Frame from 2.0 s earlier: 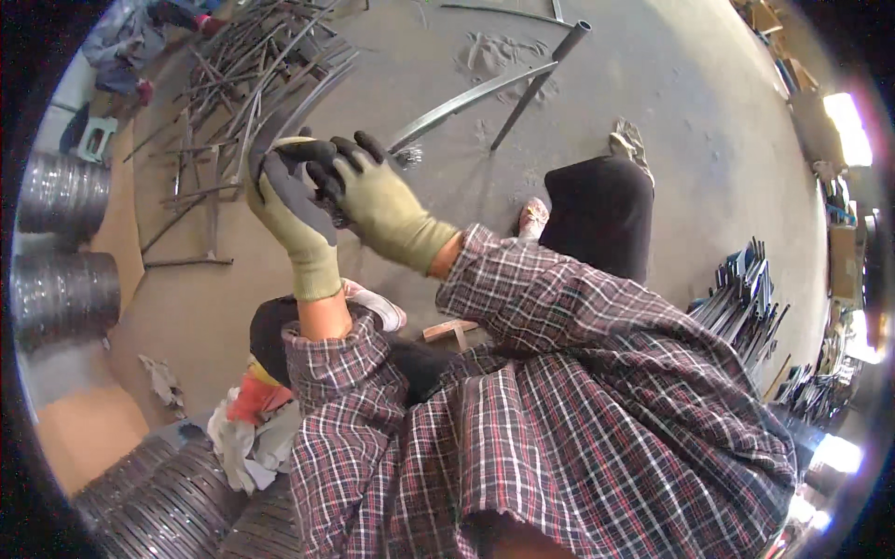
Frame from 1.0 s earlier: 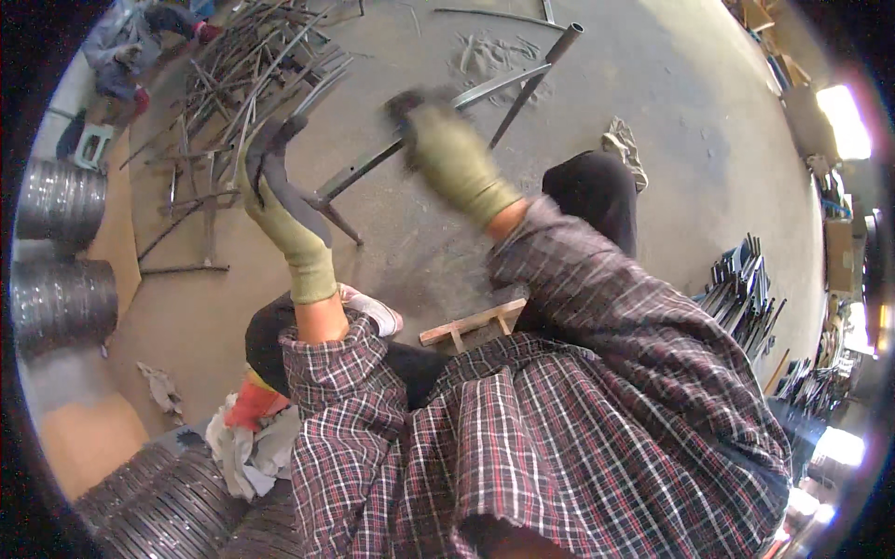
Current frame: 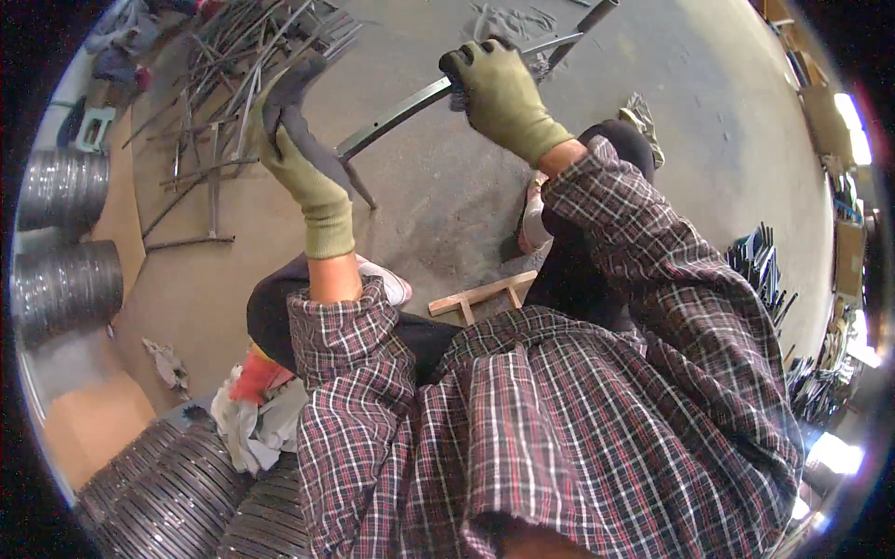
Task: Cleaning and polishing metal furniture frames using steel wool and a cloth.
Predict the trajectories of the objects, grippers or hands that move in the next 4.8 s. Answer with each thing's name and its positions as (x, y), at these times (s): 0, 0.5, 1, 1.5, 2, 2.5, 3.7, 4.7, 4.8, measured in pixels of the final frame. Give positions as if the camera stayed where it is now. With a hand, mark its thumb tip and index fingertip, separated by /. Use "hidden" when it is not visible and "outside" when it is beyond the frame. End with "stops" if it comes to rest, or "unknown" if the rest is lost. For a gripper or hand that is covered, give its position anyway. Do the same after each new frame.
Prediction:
H-shaped metal furniture frame: (443, 88) (449, 80) (439, 74) (459, 60) (462, 60) (455, 61) (439, 68) (450, 54) (451, 55)
steel wool wad: (460, 95) (354, 161) (540, 45) (532, 40) (501, 47) (486, 87) (522, 46) (529, 53) (517, 53)
left hand: (277, 118)/(284, 87) (282, 111)/(271, 81) (279, 109)/(296, 96) (275, 114)/(288, 93) (291, 120)/(305, 102) (275, 108)/(289, 97) (247, 149)/(257, 144) (260, 134)/(272, 131) (259, 135)/(272, 134)
right hand: (457, 88)/(450, 67) (365, 146)/(349, 135) (533, 54)/(526, 36) (532, 36)/(528, 27) (508, 47)/(503, 39) (526, 77)/(504, 65) (541, 32)/(527, 15) (541, 49)/(519, 32) (541, 43)/(514, 32)

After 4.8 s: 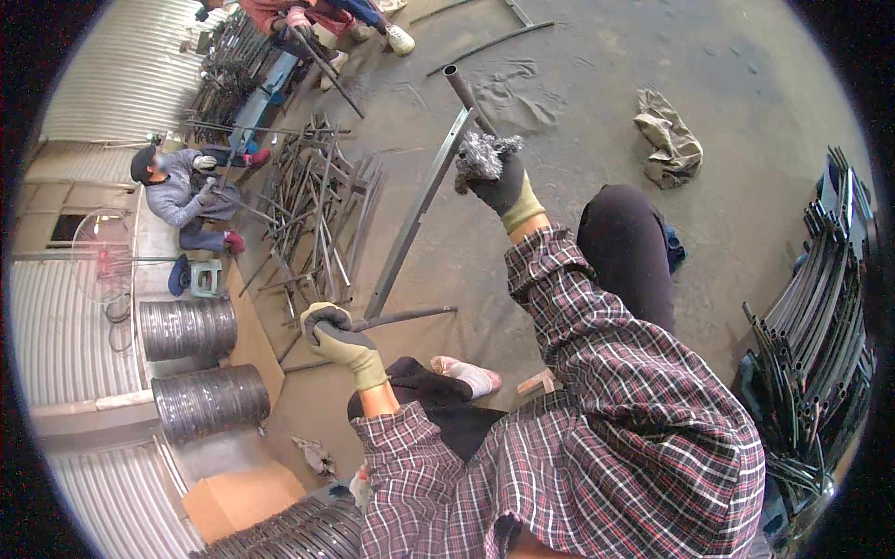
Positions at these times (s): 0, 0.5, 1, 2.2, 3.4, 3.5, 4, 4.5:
H-shaped metal furniture frame: (425, 198) (426, 198) (428, 202) (395, 224) (398, 239) (399, 230) (409, 210) (400, 216)
steel wool wad: (484, 154) (457, 145) (454, 146) (503, 297) (408, 233) (376, 255) (383, 246) (382, 256)
left hand: (321, 316)/(328, 314) (323, 315)/(329, 315) (329, 320)/(335, 325) (317, 301)/(325, 301) (348, 278)/(346, 262) (355, 274)/(348, 257) (368, 261)/(362, 251) (358, 260)/(353, 258)
right hand: (497, 131)/(470, 137) (517, 127)/(478, 120) (479, 112)/(450, 119) (516, 310)/(500, 274) (433, 238)/(408, 205) (391, 269)/(375, 231) (390, 249)/(375, 231) (417, 228)/(408, 191)

